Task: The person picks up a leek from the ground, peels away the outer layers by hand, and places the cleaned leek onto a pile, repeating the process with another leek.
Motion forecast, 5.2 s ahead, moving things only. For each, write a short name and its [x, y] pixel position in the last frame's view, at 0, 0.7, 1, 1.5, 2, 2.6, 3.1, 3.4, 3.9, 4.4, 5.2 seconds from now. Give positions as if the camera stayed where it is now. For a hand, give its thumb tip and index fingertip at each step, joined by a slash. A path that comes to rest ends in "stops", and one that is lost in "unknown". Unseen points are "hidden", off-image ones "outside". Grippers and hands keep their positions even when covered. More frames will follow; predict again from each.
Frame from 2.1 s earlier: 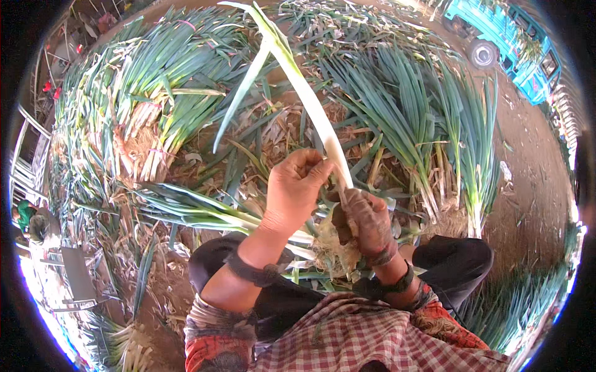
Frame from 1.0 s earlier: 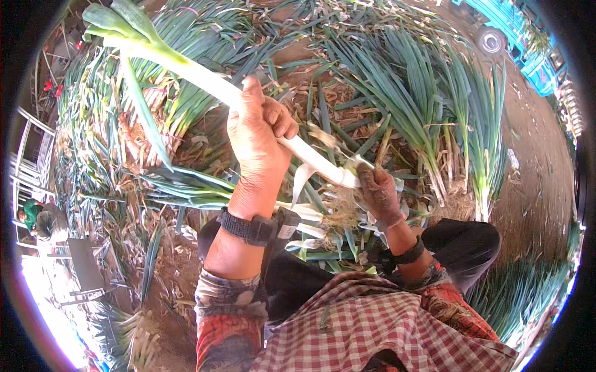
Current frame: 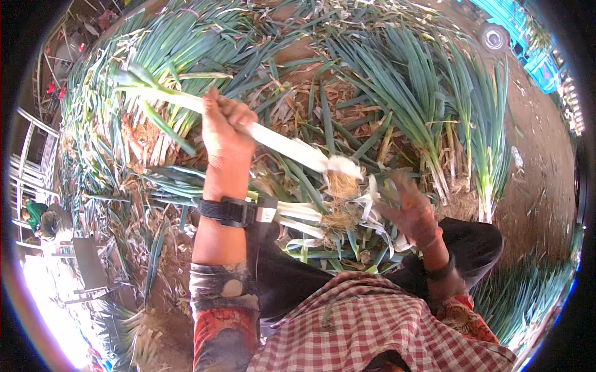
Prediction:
long white leek with a drooping leaf: [244, 126] [269, 126] [261, 126] [252, 120] [231, 131] [252, 200] hidden hidden hidden hidden hidden
bunch of peeled leeks: [251, 201] [251, 201] [251, 201] [251, 201] [251, 201] [240, 201] [237, 200] [226, 193] [158, 136] [108, 290] outside
left hand: [211, 87]/[218, 105] [258, 86]/[259, 109] [245, 87]/[246, 105] [241, 91]/[246, 103] [150, 102]/[179, 86] [218, 228]/[222, 229] [246, 193]/[255, 197] [233, 185]/[239, 184] [139, 154]/[136, 147] [96, 316]/[93, 310] outside
right hand: [382, 204]/[389, 181] [350, 185]/[347, 191] [387, 186]/[395, 170] [387, 183]/[397, 170] [326, 195]/[324, 183] [306, 225]/[298, 208] [293, 227]/[282, 204] [277, 215]/[262, 190] [323, 183]/[316, 175] [343, 194]/[342, 192] [325, 206]/[327, 206]

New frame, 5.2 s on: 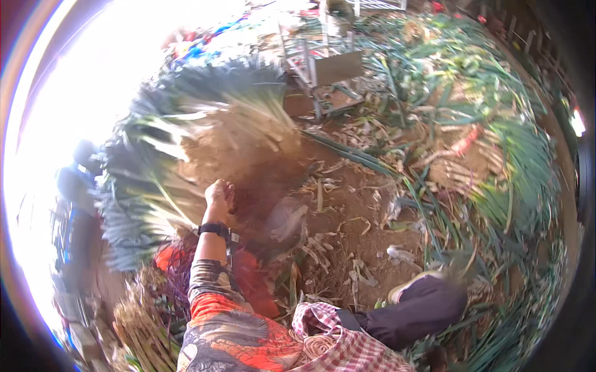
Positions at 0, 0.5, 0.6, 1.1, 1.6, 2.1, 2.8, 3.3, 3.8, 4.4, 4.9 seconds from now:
thick leek with a curved stalk: [447, 366] [447, 366] [447, 366] [453, 367] [481, 348] [501, 303] [530, 299] [522, 307] [536, 311] [525, 300] [526, 305]
left hand: [221, 184]/[222, 184] [506, 231]/[505, 224] [522, 285]/[516, 280] [494, 322]/[488, 320] [503, 315]/[492, 314] [502, 282]/[496, 280] [525, 286]/[519, 288] [521, 278]/[517, 281] [482, 319]/[483, 315] [513, 302]/[511, 297] [510, 328]/[504, 328]
right hand: [426, 337]/[424, 338] [405, 359]/[404, 361] [411, 365]/[410, 368] [441, 357]/[440, 364] [457, 341]/[457, 341] [463, 321]/[469, 321] [459, 343]/[457, 336] [459, 348]/[455, 337] [479, 360]/[479, 356] [463, 349]/[459, 352] [466, 352]/[474, 347]

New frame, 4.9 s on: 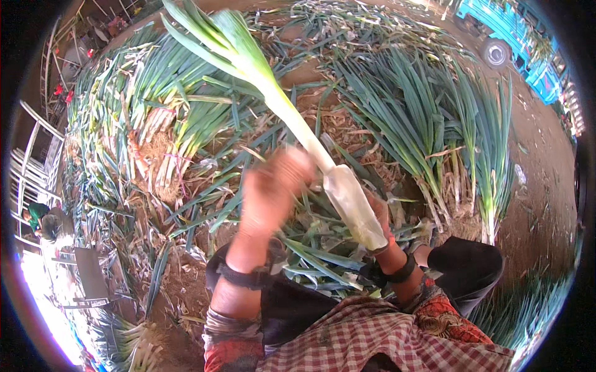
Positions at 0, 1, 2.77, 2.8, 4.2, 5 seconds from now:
thick leek with a curved stalk: [284, 110] [180, 174] [193, 183] [196, 186] [193, 199] [193, 199]
left hand: [304, 161]/[310, 163] [147, 143]/[152, 145] [163, 163]/[174, 181] [169, 161]/[179, 181] [166, 186]/[173, 191] [158, 182]/[165, 189]
right hand: [348, 209]/[346, 189] [371, 222]/[372, 212] [308, 160]/[304, 171] [312, 157]/[307, 164] [342, 162]/[332, 167] [302, 224]/[305, 211]

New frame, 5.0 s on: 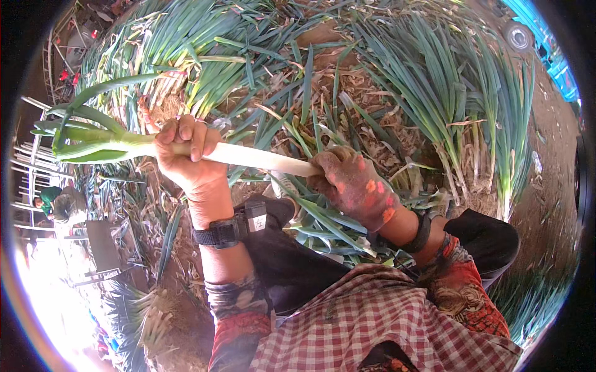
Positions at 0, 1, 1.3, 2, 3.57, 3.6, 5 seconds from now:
thick leek with a curved stalk: [200, 150] [208, 152] [201, 176] [280, 204] [253, 196] stops
leek with a yellow-green stalk: hidden hidden hidden hidden [460, 130] [455, 131] [274, 128]
left hand: [162, 134]/[170, 141] [167, 127]/[170, 135] [167, 143]/[170, 144] [313, 178]/[307, 179] [296, 70]/[296, 68] [301, 97]/[301, 95] [267, 91]/[282, 97]
right hand: [318, 181]/[321, 167] [393, 155]/[397, 133] [296, 218]/[286, 190] [373, 188]/[386, 169] [459, 126]/[464, 125] [447, 144]/[456, 144] [291, 162]/[286, 151]

